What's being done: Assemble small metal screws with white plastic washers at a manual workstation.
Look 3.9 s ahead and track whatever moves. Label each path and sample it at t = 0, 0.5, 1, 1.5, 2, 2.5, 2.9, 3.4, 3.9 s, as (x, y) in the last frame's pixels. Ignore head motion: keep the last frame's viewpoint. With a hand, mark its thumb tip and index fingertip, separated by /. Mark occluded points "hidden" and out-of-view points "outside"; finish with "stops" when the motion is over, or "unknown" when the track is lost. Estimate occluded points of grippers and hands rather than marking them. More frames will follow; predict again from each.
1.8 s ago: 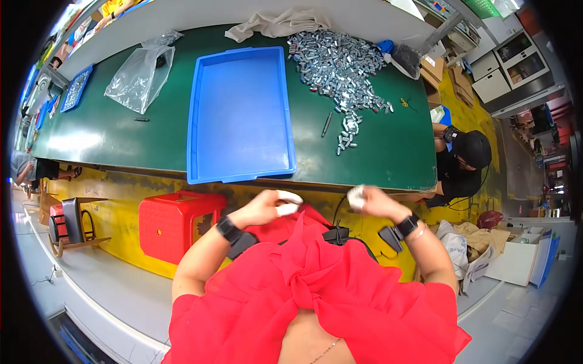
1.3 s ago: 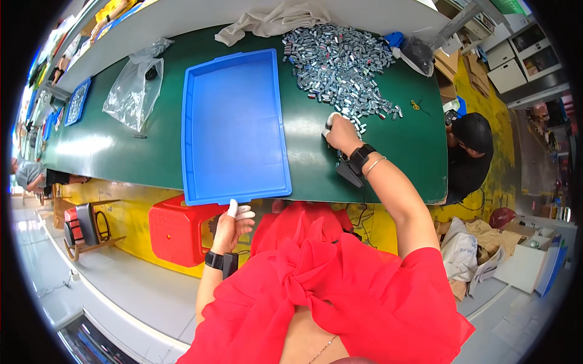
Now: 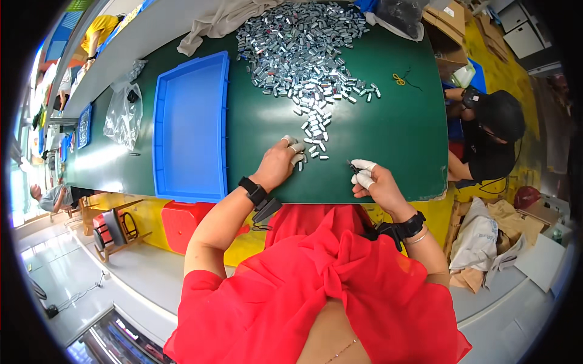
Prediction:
thin metal hand tool: (358, 169) (339, 188) (300, 194) (341, 184) (314, 185) (253, 199) (266, 206) (310, 176) (293, 179)
small silver metal part: (300, 166) (302, 162) (296, 173) (290, 154) (289, 166) (246, 178) (266, 186) (292, 157) (286, 166)
left hand: (299, 156)/(303, 148) (299, 168)/(304, 163) (294, 171)/(303, 167) (284, 152)/(293, 145) (282, 169)/(291, 157) (244, 178)/(251, 166) (267, 182)/(276, 172) (280, 150)/(289, 144) (278, 162)/(293, 154)
right hand: (360, 174)/(354, 166) (343, 189)/(338, 178) (315, 189)/(313, 180) (334, 176)/(333, 169) (321, 177)/(325, 169) (276, 183)/(278, 183) (294, 185)/(287, 192) (313, 164)/(312, 166) (295, 166)/(291, 175)

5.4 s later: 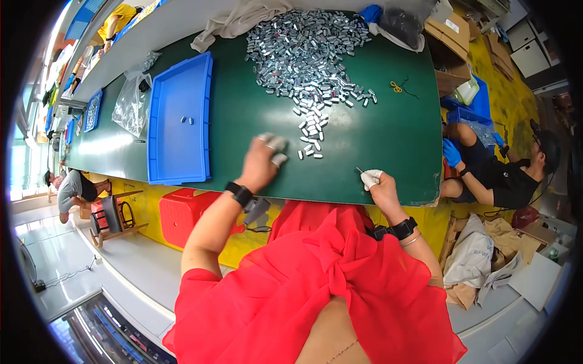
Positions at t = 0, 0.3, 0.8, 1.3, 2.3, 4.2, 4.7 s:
thin metal hand tool: (364, 174) (365, 177) (347, 186) (319, 181) (360, 188) (357, 187) (320, 182)
small silver metal part: (301, 155) (298, 154) (304, 151) (307, 167) (351, 182) (167, 139) (167, 139)
small silver metal part: hidden hidden hidden hidden hidden (305, 148) (304, 176)
left hand: (277, 155)/(276, 138) (298, 159)/(298, 149) (305, 159)/(307, 153) (304, 165)/(309, 163) (347, 187)/(351, 182) (304, 158)/(302, 151) (303, 173)/(310, 169)
right hand: (363, 175)/(363, 175) (364, 178)/(363, 178) (340, 186)/(342, 183) (316, 186)/(320, 180) (358, 186)/(356, 195) (357, 187)/(358, 186) (317, 182)/(319, 179)

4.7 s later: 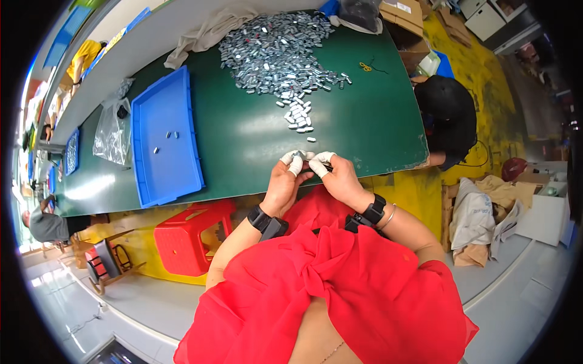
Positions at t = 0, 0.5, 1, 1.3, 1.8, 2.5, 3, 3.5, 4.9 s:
thin metal hand tool: (317, 163) (302, 177) (304, 177) (306, 163) (283, 169) (251, 178) (350, 157) (359, 145) (322, 150)
small silver metal part: (302, 156) (291, 172) (283, 174) (272, 169) (253, 160) (223, 172) (189, 163) (169, 157) (169, 157)
left hand: (300, 156)/(305, 152) (286, 172)/(296, 167) (290, 171)/(301, 167) (287, 163)/(297, 161) (260, 155)/(272, 149) (232, 169)/(244, 166) (186, 145)/(178, 138) (299, 137)/(294, 128) (309, 153)/(312, 148)
right hand: (314, 163)/(315, 161) (300, 172)/(299, 178) (301, 169)/(303, 180) (306, 162)/(306, 165) (274, 155)/(277, 166) (247, 169)/(246, 179) (350, 155)/(348, 156) (357, 145)/(355, 146) (321, 150)/(326, 150)

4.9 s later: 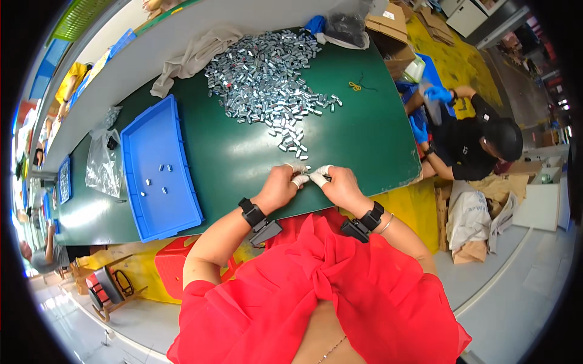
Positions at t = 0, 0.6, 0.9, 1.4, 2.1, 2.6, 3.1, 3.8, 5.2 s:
thin metal hand tool: (317, 176) (316, 188) (292, 196) (281, 208) (307, 188) (284, 182) (301, 187) (299, 178) (323, 183)
small silver metal part: hidden hidden hidden hidden hidden hidden (280, 144) (286, 176) (311, 181)
left hand: (304, 181)/(307, 175) (310, 193)/(311, 184) (286, 205)/(286, 198) (271, 215)/(267, 214) (298, 197)/(297, 187) (208, 195)/(206, 191) (287, 153)/(282, 141) (287, 175)/(285, 177) (313, 189)/(315, 190)
right hand: (316, 177)/(321, 176) (317, 185)/(317, 191) (293, 196)/(296, 207) (279, 210)/(289, 212) (305, 182)/(310, 196) (283, 187)/(287, 185) (300, 189)/(303, 188) (299, 179)/(301, 176) (326, 178)/(321, 184)

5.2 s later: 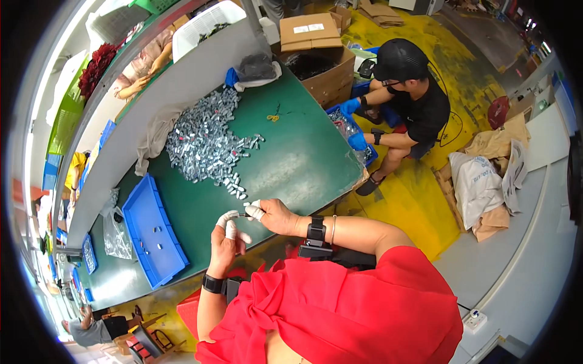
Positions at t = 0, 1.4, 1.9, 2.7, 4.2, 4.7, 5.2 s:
thin metal hand tool: (249, 215) (240, 229) (247, 231) (248, 219) (230, 221) (233, 220) (236, 213)
small silver metal part: (237, 216) (231, 226) (235, 228) (159, 240) stops
left hand: (234, 222)/(241, 223) (224, 224)/(227, 225) (233, 234)/(231, 229) (169, 226)/(161, 217) (208, 211)/(207, 208) (224, 225)/(222, 224) (229, 219)/(227, 216)
right hand: (247, 211)/(250, 216) (236, 229)/(241, 229) (240, 230)/(247, 235) (244, 220)/(248, 218) (226, 223)/(230, 221) (230, 218)/(238, 220) (233, 209)/(242, 220)

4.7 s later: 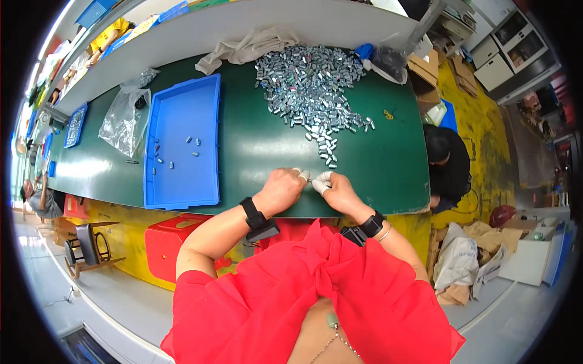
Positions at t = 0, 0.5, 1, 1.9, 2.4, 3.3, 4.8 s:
thin metal hand tool: (315, 183) (325, 178) (296, 192) (338, 191) (312, 188) (351, 179) (335, 186)
left hand: (305, 183)/(303, 180) (314, 179)/(314, 176) (283, 191)/(285, 186) (324, 182)/(328, 179) (302, 182)/(307, 179) (320, 164)/(318, 154) (322, 188)/(324, 184)
right hand: (315, 180)/(318, 185) (326, 173)/(325, 188) (295, 182)/(295, 196) (337, 192)/(338, 189) (313, 184)/(310, 189) (349, 181)/(348, 181) (335, 188)/(338, 190)

